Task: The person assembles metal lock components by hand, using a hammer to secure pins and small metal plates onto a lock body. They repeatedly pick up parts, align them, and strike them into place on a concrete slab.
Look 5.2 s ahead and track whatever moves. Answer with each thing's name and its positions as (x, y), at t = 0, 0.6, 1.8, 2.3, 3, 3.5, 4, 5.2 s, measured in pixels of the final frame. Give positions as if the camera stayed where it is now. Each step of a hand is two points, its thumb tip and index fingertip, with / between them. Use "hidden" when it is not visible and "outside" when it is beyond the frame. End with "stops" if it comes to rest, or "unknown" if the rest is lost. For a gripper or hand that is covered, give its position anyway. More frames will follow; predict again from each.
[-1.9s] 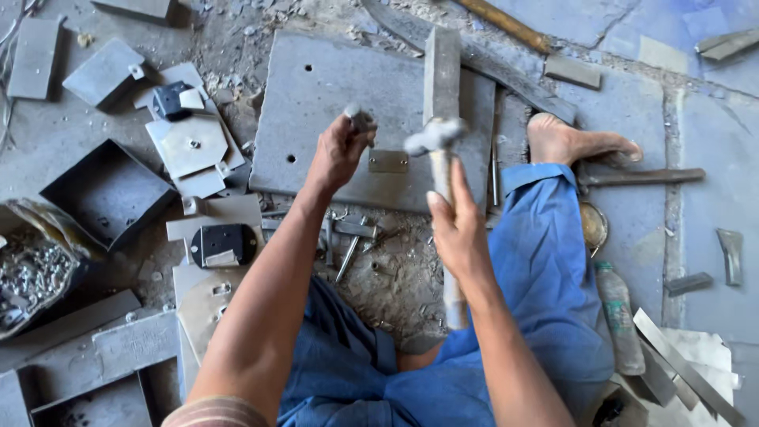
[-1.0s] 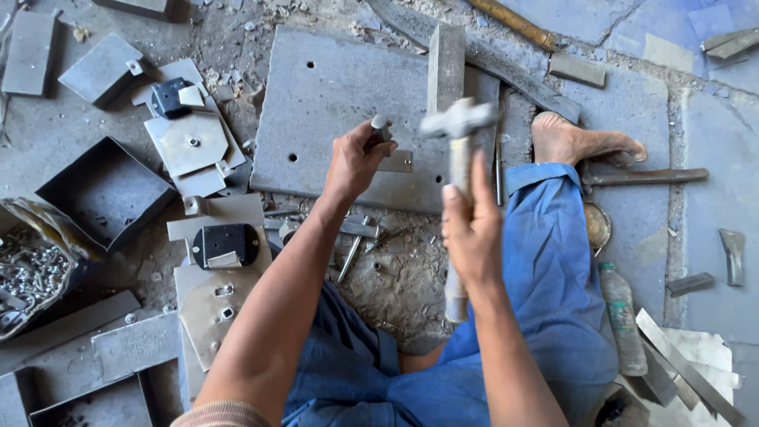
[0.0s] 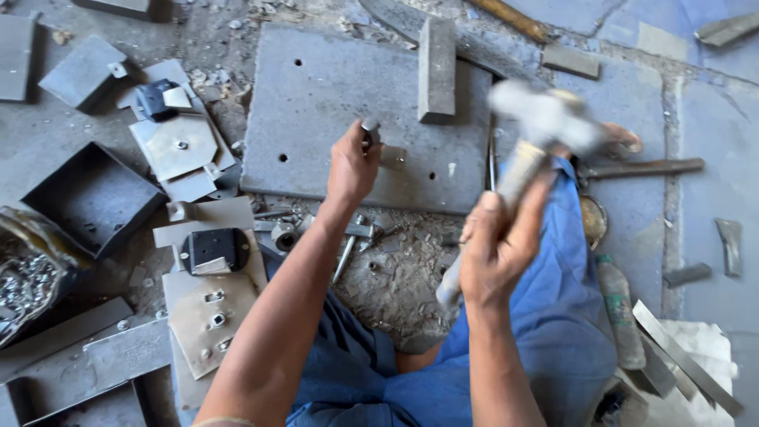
ball-peen hammer with pale handle: (519, 172) (415, 187) (449, 218) (432, 188) (466, 213) (486, 218) (451, 218) (473, 227)
small rectangular metal plate with two holes: (390, 155) hidden (392, 152) (385, 159) (385, 159) (423, 179) (420, 180) (430, 164)
thick tapered steel punch: (369, 134) (374, 135) (405, 271) stops
left hand: (377, 142)/(371, 127) (378, 144)/(375, 137) (384, 139)/(371, 136) (374, 154)/(357, 144) (375, 152)/(368, 141) (410, 197)/(412, 175) (402, 196)/(407, 171) (425, 151)/(418, 145)
right hand: (488, 201)/(543, 163) (411, 195)/(428, 168) (435, 225)/(461, 202) (423, 204)/(447, 172) (449, 225)/(478, 201) (469, 229)/(497, 207) (439, 227)/(460, 207) (455, 230)/(480, 213)

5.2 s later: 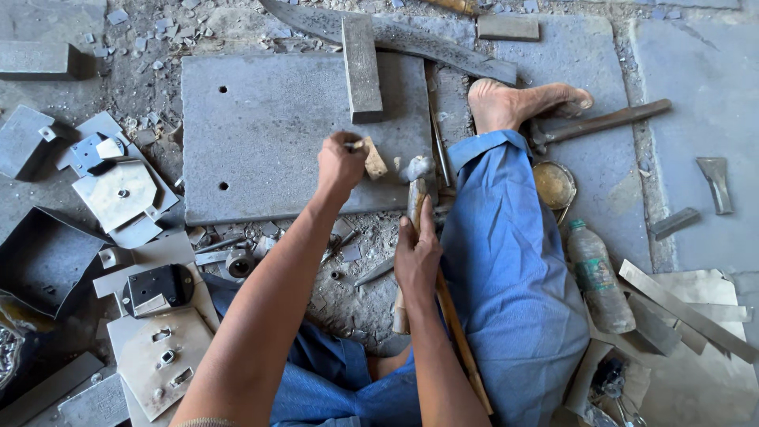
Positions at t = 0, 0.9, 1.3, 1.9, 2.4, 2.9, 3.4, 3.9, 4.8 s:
ball-peen hammer with pale handle: (415, 213) (400, 200) (415, 212) (415, 209) (411, 211) stops
small rectangular metal plate with two holes: (372, 159) (362, 165) (367, 175) (264, 220) (159, 361) (169, 357) (169, 359) (175, 358) (175, 359)
left hand: (366, 147)/(359, 142) (357, 162)/(335, 149) (373, 200)/(360, 156) (255, 226)/(256, 220) (149, 370)/(152, 364) (159, 364)/(159, 353) (159, 365)/(160, 353) (163, 355)/(171, 358) (169, 376)/(161, 364)
right hand: (404, 219)/(428, 197) (389, 218)/(411, 186) (405, 215)/(422, 194) (396, 217)/(417, 202) (381, 223)/(424, 196) (383, 223)/(424, 194) (381, 225)/(422, 196) (180, 331)/(191, 329) (189, 364)/(188, 344)

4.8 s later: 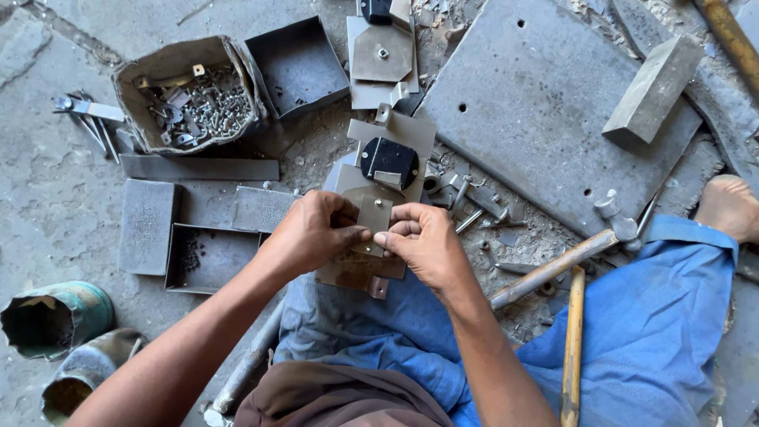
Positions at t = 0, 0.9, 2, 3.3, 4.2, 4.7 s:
small rectangular metal plate with two holes: (372, 225) (377, 229) (382, 229) (583, 174) (584, 178) (575, 177)
left hand: (370, 235)/(359, 220) (369, 227)/(353, 226) (372, 216)/(356, 227) (485, 273)/(488, 262) (487, 253)/(498, 236) (515, 249)/(509, 246)
right hand: (379, 237)/(381, 220) (383, 229)/(389, 229) (381, 232)/(378, 231) (547, 195)/(558, 179) (542, 195)/(562, 176) (539, 193)/(560, 177)

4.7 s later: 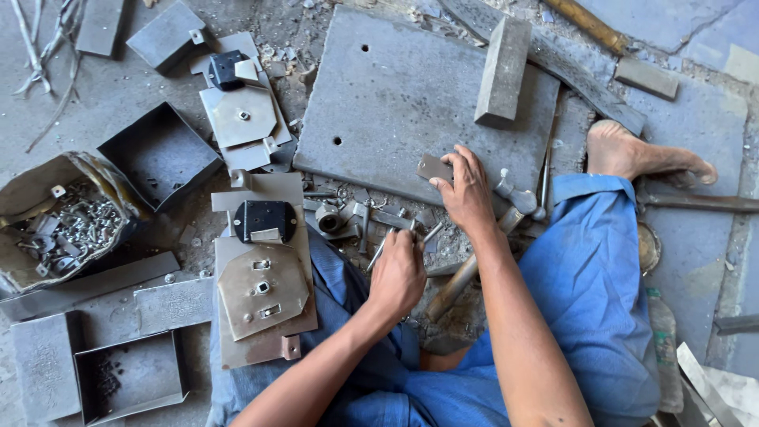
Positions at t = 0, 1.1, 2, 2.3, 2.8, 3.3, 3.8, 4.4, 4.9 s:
ball-peen hammer with pale handle: (498, 234) (520, 251) (419, 154) (408, 144) (398, 157) (399, 154) (449, 180) (448, 198) (454, 207)
small rectangular metal plate with two holes: (436, 168) (354, 142) (354, 142) (354, 142) (354, 142) (354, 142) (343, 123) (335, 139) (335, 142)
thin steel punch: (429, 235) (356, 125) (362, 133) (361, 133) (352, 126) (342, 119) (332, 112) (340, 103) (335, 142)
left hand: (420, 245)/(414, 244) (363, 129)/(365, 126) (355, 141)/(362, 136) (351, 142)/(352, 138) (347, 140)/(350, 136) (347, 137)/(348, 136) (336, 109)/(336, 116) (344, 112)/(339, 114) (337, 152)/(341, 148)
right hand: (432, 180)/(447, 159) (501, 259)/(557, 246) (398, 164)/(402, 116) (380, 157)/(380, 108) (381, 157)/(378, 111) (379, 147)/(369, 104) (427, 178)/(443, 137) (432, 201)/(450, 164) (435, 209)/(455, 175)

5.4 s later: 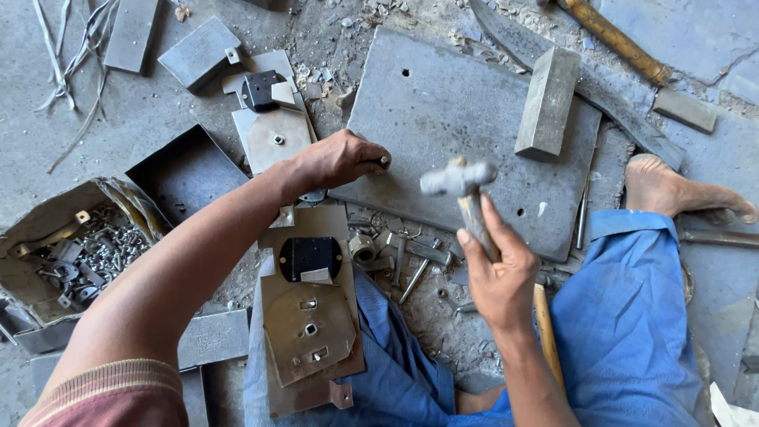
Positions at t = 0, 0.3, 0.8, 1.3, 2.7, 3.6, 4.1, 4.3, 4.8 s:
ball-peen hammer with pale handle: (476, 225) (431, 202) (450, 224) (477, 327) (471, 334) (463, 362) stops
small rectangular metal plate with two holes: (363, 167) (365, 164) (367, 160) (370, 158) (292, 339) (293, 339) (300, 321) (300, 322) (301, 329)
thin steel punch: (381, 161) (381, 149) (382, 128) hidden hidden hidden hidden hidden hidden
left hand: (380, 169)/(383, 164) (380, 173)/(386, 167) (386, 137)/(389, 141) (357, 172)/(360, 159) (267, 344)/(283, 333) (290, 339)/(269, 338) (295, 325)/(271, 322) (294, 326)/(272, 321) (285, 326)/(279, 314)
right hand: (463, 233)/(483, 195) (425, 202)/(428, 159) (440, 231)/(455, 190) (469, 315)/(477, 286) (445, 312)/(476, 281) (326, 329)/(335, 322) (313, 314)/(330, 312) (312, 314)/(329, 311) (318, 317)/(321, 292)

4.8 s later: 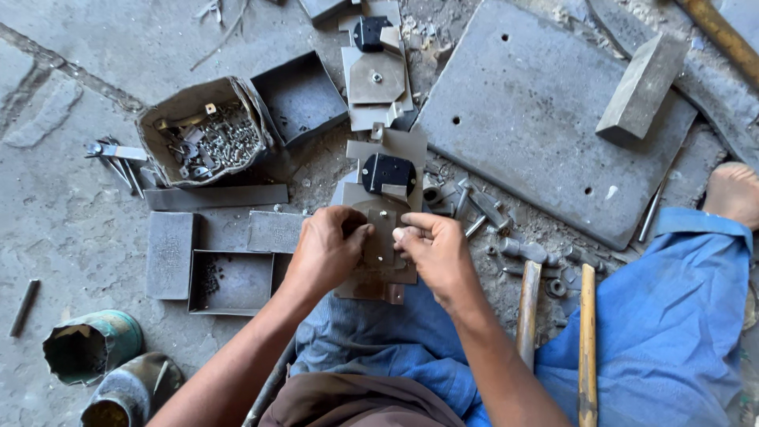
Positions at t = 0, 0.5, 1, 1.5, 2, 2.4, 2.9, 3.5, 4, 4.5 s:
small rectangular metal plate with two holes: (381, 236) (381, 235) (379, 236) (373, 241) (401, 236) (389, 237) (390, 238) (378, 237) (382, 236) (388, 228)
left hand: (369, 228)/(363, 221) (367, 227)/(361, 220) (368, 223)/(362, 228) (363, 228)/(364, 237) (359, 226)/(365, 226) (358, 226)/(363, 223) (369, 226)/(370, 225) (365, 230)/(359, 226) (371, 231)/(360, 233) (376, 225)/(367, 226)
right hand: (395, 233)/(399, 217) (393, 238)/(394, 223) (396, 231)/(380, 222) (384, 243)/(379, 230) (411, 239)/(410, 223) (398, 239)/(395, 224) (399, 237)/(397, 221) (387, 238)/(392, 225) (388, 241)/(397, 233) (398, 234)/(402, 223)

